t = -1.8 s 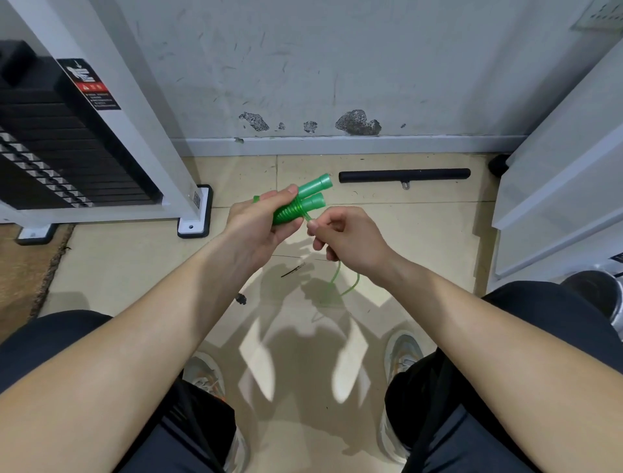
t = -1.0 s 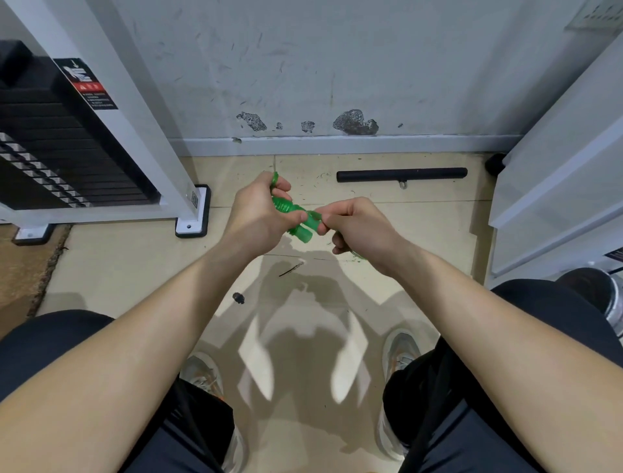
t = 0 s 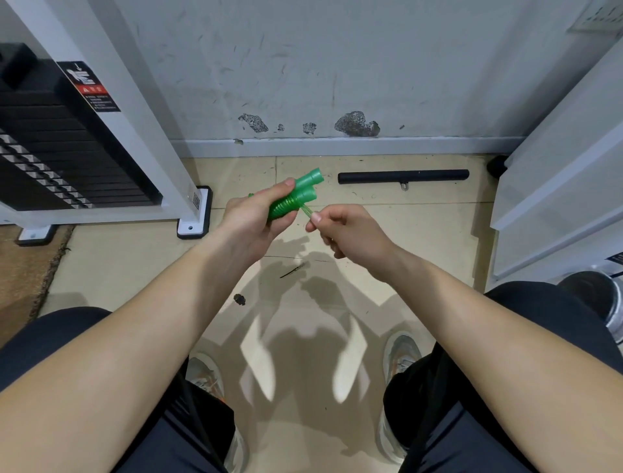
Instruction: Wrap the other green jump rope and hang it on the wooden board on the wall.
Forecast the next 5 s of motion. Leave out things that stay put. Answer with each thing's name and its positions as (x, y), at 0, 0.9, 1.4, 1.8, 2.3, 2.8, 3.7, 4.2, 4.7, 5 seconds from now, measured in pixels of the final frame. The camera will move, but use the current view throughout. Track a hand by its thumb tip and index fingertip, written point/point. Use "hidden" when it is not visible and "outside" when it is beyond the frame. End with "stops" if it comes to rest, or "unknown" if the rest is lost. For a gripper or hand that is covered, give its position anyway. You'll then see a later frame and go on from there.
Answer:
green jump rope: (289, 199) (288, 199) (288, 189) (304, 199) (314, 244) (314, 245) (326, 238) (326, 227) (323, 228) (319, 233)
left hand: (294, 184)/(290, 192) (287, 184)/(266, 187) (284, 173)/(273, 176) (305, 184)/(306, 179) (321, 259)/(330, 227) (321, 263)/(327, 225) (338, 252)/(325, 213) (338, 237)/(325, 196) (335, 236)/(327, 200) (330, 244)/(324, 213)
right hand: (311, 214)/(308, 230) (311, 228)/(308, 243) (343, 203)/(348, 213) (321, 209)/(337, 224) (323, 232)/(332, 248) (330, 212)/(318, 209) (329, 194)/(335, 194) (336, 193)/(329, 186) (335, 196)/(325, 194) (332, 206)/(321, 204)

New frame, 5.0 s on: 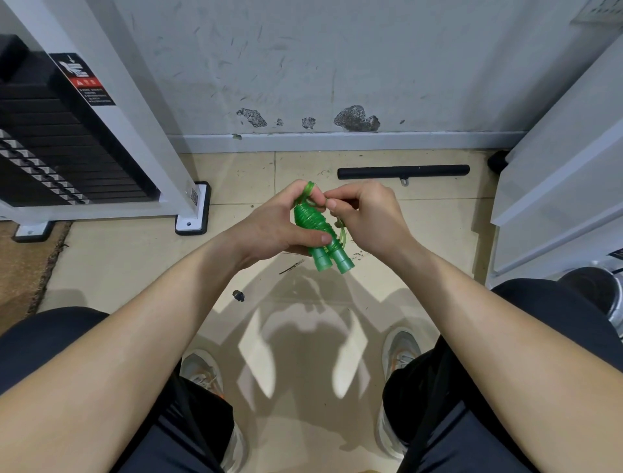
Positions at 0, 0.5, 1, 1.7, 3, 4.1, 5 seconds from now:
green jump rope: (317, 229) (315, 230) (310, 240) (318, 238) (320, 254) (333, 256) (322, 262)
left hand: (329, 240)/(323, 208) (327, 243)/(320, 213) (320, 258)/(319, 223) (329, 253)/(323, 218) (327, 272)/(330, 241) (325, 208)/(327, 231) (332, 222)/(331, 226)
right hand: (331, 202)/(320, 200) (326, 204)/(326, 205) (329, 211)/(325, 208) (328, 204)/(338, 194) (336, 196)/(334, 203) (333, 177)/(334, 184) (331, 180)/(332, 186)

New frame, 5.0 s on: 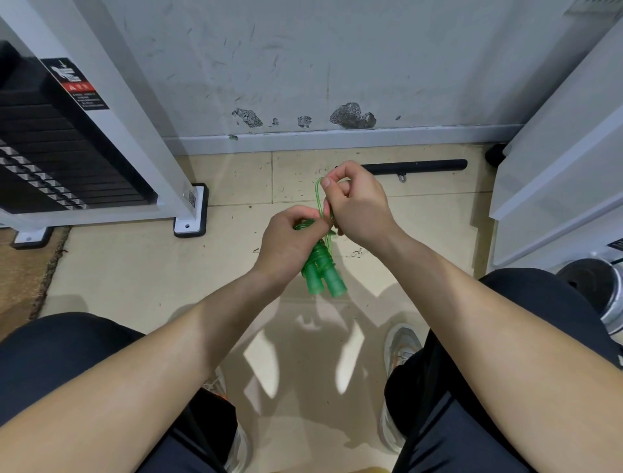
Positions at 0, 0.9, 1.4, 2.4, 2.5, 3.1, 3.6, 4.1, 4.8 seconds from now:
green jump rope: (319, 260) (322, 232) (319, 235) (305, 164) (304, 139) outside hidden hidden hidden
left hand: (329, 221)/(327, 225) (320, 208)/(319, 209) (312, 197)/(307, 200) (286, 111)/(285, 114) (287, 89)/(285, 92) outside unknown
right hand: (327, 179)/(327, 185) (319, 180)/(321, 183) (322, 199)/(319, 199) (304, 114)/(307, 117) (308, 92)/(311, 95) outside unknown

